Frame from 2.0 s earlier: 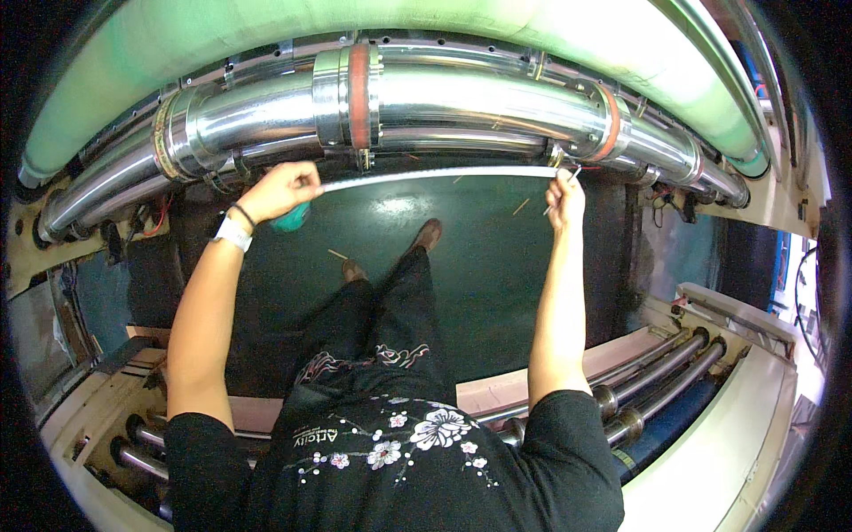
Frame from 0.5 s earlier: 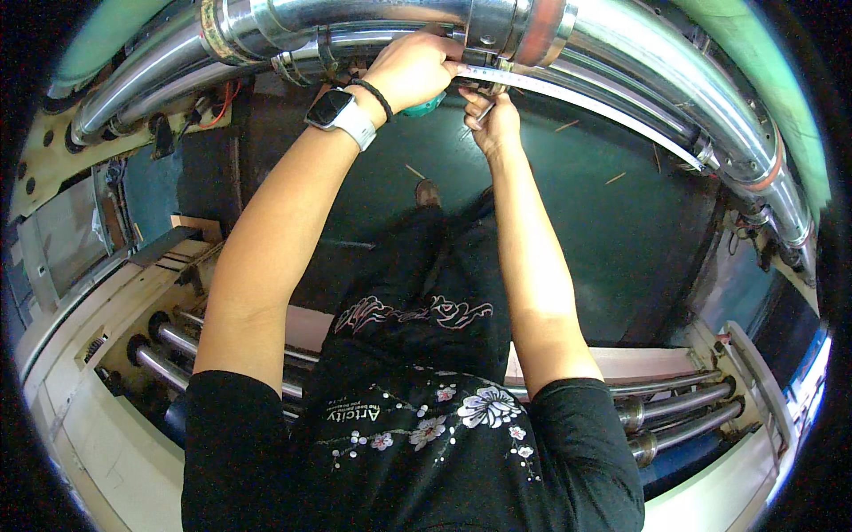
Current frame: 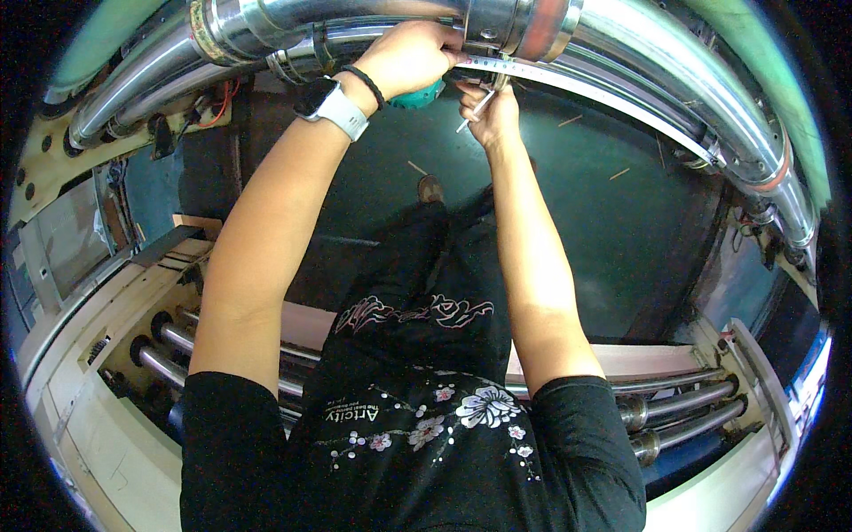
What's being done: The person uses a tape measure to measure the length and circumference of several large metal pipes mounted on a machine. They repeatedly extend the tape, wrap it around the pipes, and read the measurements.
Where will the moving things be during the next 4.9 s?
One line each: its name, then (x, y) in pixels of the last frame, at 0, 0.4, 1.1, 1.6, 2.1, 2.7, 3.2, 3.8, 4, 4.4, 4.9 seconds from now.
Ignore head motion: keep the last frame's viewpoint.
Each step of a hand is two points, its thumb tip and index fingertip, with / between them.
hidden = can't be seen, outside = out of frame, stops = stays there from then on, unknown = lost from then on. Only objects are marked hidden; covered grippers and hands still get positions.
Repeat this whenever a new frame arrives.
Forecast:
metal hex key: (475, 110) (464, 106) (462, 106) (460, 107) (458, 108) (458, 109) (457, 108) (457, 106) (463, 109) (455, 105) (454, 104)
right hand: (498, 74)/(469, 75) (494, 64)/(470, 65) (490, 64)/(467, 65) (482, 77)/(463, 70) (486, 77)/(463, 72) (499, 76)/(447, 76) (491, 74)/(451, 74) (501, 77)/(457, 73) (496, 77)/(458, 74) (480, 73)/(459, 70) (477, 74)/(459, 69)

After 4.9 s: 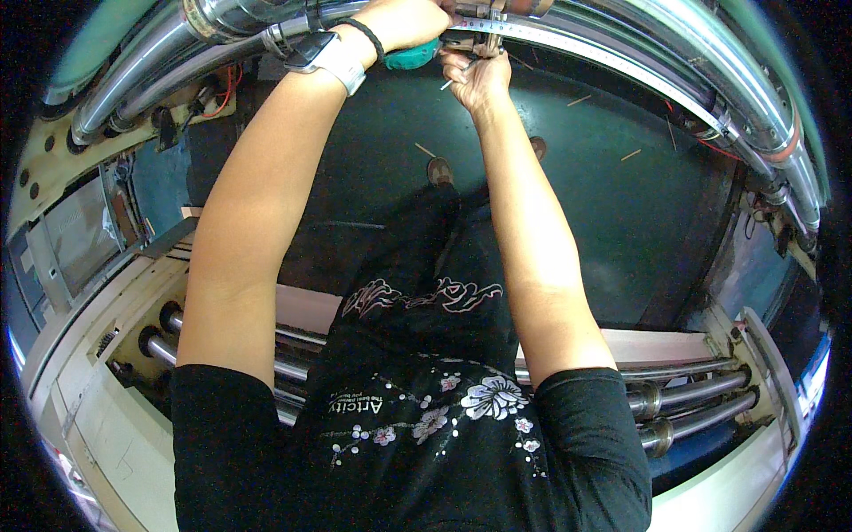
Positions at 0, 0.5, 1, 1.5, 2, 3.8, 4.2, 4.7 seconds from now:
green tape measure: (411, 56) (427, 70) (347, 207) (306, 254) (317, 259) (311, 243) (317, 250) (306, 247)
metal hex key: (457, 77) (489, 118) (474, 64) (480, 53) (476, 61) outside outside outside
left hand: (448, 15)/(448, 8) (469, 35)/(455, 26) (385, 179)/(363, 177) (325, 214)/(310, 225) (333, 221)/(322, 227) (331, 216)/(315, 216) (335, 229)/(319, 227) (326, 219)/(310, 226)
right hand: (478, 46)/(460, 43) (487, 103)/(477, 115) (486, 77)/(495, 77) (490, 60)/(520, 55) (472, 66)/(482, 81) outside outside outside

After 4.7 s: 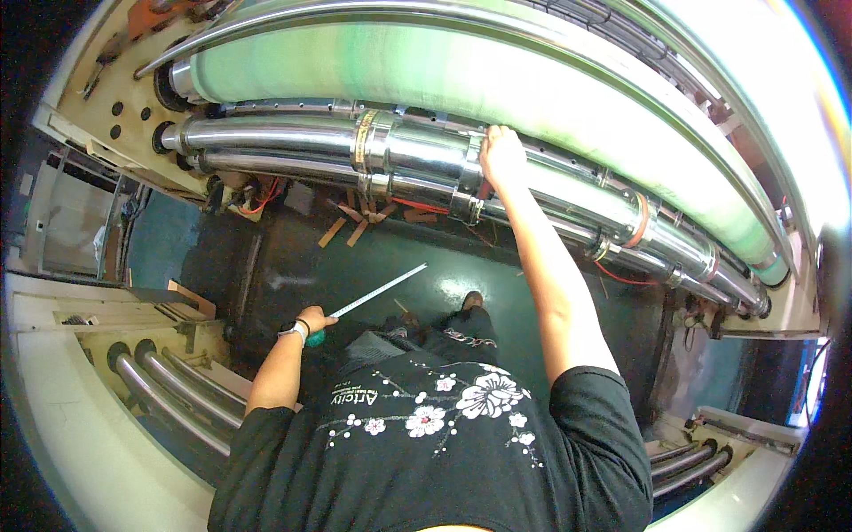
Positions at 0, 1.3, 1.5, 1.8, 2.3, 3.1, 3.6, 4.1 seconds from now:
green tape measure: (314, 336) (317, 335) (313, 336) (317, 335) (328, 331) (324, 336) (314, 342) (298, 321)
metal hex key: (485, 129) (485, 128) (486, 129) (506, 117) (504, 184) (491, 204) (455, 209) (466, 209)
left hand: (338, 318)/(320, 323) (342, 322)/(325, 321) (338, 325)/(321, 322) (341, 322)/(324, 320) (349, 320)/(334, 314) (341, 324)/(327, 322) (334, 327)/(318, 327) (317, 312)/(302, 316)
right hand: (488, 136)/(492, 136) (487, 132)/(490, 134) (488, 132)/(491, 133) (505, 132)/(513, 136) (496, 198)/(505, 196) (490, 206)/(509, 203) (459, 212)/(453, 221) (463, 206)/(457, 213)

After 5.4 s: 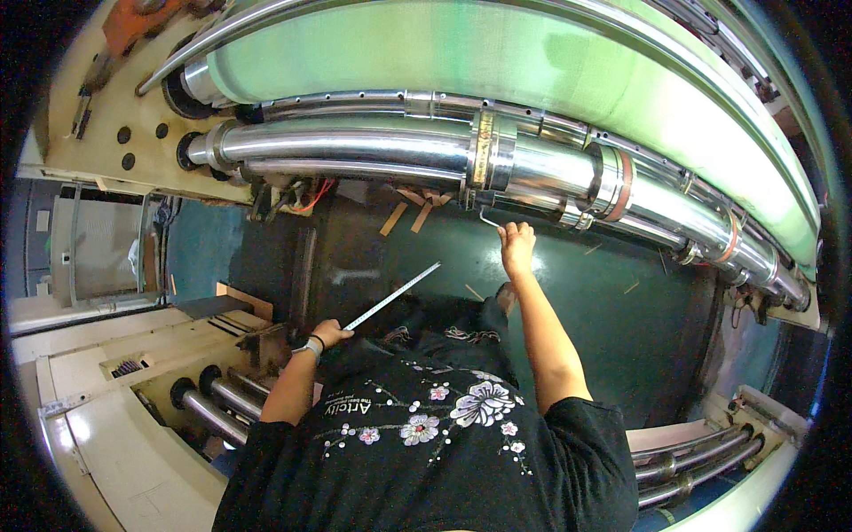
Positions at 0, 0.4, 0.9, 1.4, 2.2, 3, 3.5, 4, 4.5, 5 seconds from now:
green tape measure: (332, 342) (330, 350) (341, 366) (357, 369) (372, 355) (353, 357) (332, 347) (315, 331) (317, 342) (314, 340)
metal hex key: (490, 221) (491, 219) (488, 217) (491, 216) (490, 215) (486, 237) (484, 230) (461, 223) (435, 218) (492, 212)
small metal shaft collar: (477, 199) (477, 199) (477, 199) (477, 199) (477, 199) (477, 199) (470, 195) (453, 191) (424, 185) (426, 186)
left hand: (353, 335)/(338, 335) (350, 341)/(335, 342) (359, 356)/(345, 359) (373, 358)/(358, 361) (385, 347)/(371, 350) (364, 342)/(355, 348) (347, 338)/(334, 341) (331, 325)/(318, 324) (333, 332)/(320, 330) (330, 333)/(317, 333)
right hand: (499, 229)/(507, 230) (495, 225)/(502, 227) (492, 220)/(497, 224) (496, 221)/(502, 222) (492, 218)/(499, 225) (479, 234)/(477, 243) (493, 200)/(476, 199) (484, 198)/(458, 202) (453, 192)/(437, 193) (487, 205)/(479, 212)

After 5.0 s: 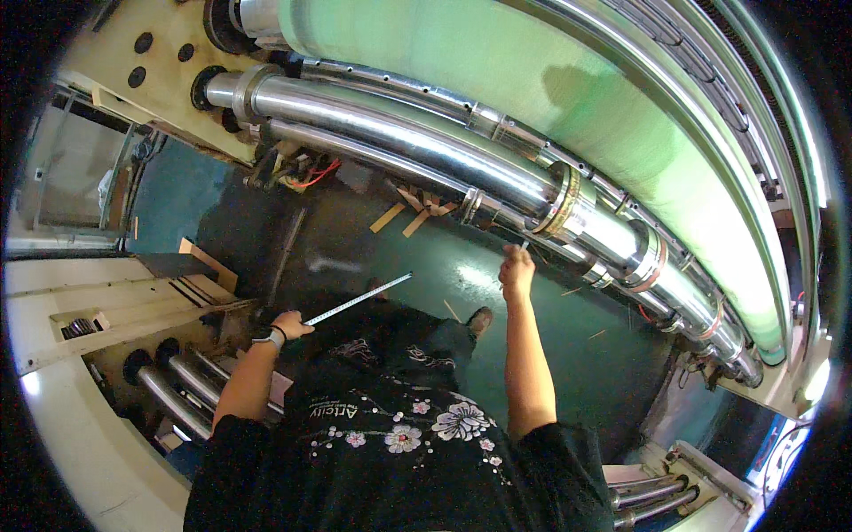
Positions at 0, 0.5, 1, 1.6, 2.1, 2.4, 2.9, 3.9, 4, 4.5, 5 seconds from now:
green tape measure: (294, 334) (311, 330) (302, 326) (299, 316) (294, 327) (295, 321) (289, 328) (287, 327) (292, 324) (289, 316) (285, 311)
metal hex key: (520, 250) (534, 255) (548, 261) (559, 225) (566, 197) (569, 181) (567, 179) (561, 178) (563, 178) hidden hidden
left hand: (314, 330)/(298, 326) (331, 323)/(316, 317) (322, 324)/(304, 316) (320, 319)/(303, 313) (316, 325)/(295, 323) (320, 321)/(300, 316) (314, 327)/(293, 320) (311, 324)/(288, 324) (314, 322)/(290, 323) (309, 316)/(291, 315) (306, 308)/(290, 305)
right hand: (518, 242)/(507, 246) (566, 218)/(561, 206) (560, 249)/(552, 242) (568, 213)/(556, 198) (572, 190)/(563, 187) (573, 184)/(565, 184) (578, 186)/(572, 185) (557, 182)/(552, 186) (558, 183)/(554, 189) (560, 183)/(554, 191) (566, 191)/(555, 192)

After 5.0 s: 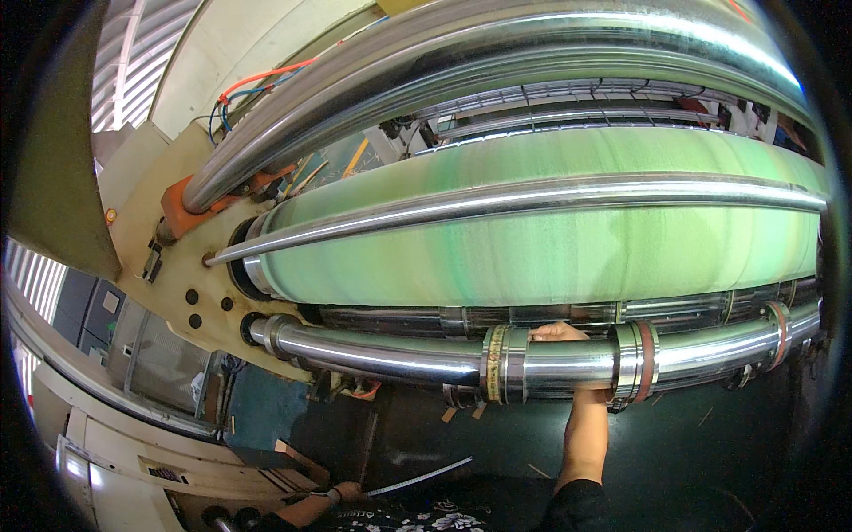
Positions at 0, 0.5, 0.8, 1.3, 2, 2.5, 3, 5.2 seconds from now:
metal hex key: hidden hidden (536, 335) (552, 322) (577, 315) (565, 318) (565, 317) (544, 327)
left hand: (370, 495)/(358, 494) (371, 495)/(360, 498) (373, 496)/(357, 500) (374, 500)/(360, 497) (374, 504)/(360, 499) (374, 505)/(356, 501) (373, 503)/(359, 499) (372, 512)/(354, 509)
right hand: (535, 337)/(529, 343) (559, 345)/(558, 339) (550, 341)/(545, 341) (553, 331)/(549, 331) (566, 319)/(564, 320) (553, 323)/(547, 325) (551, 321)/(545, 324) (537, 327)/(528, 329)

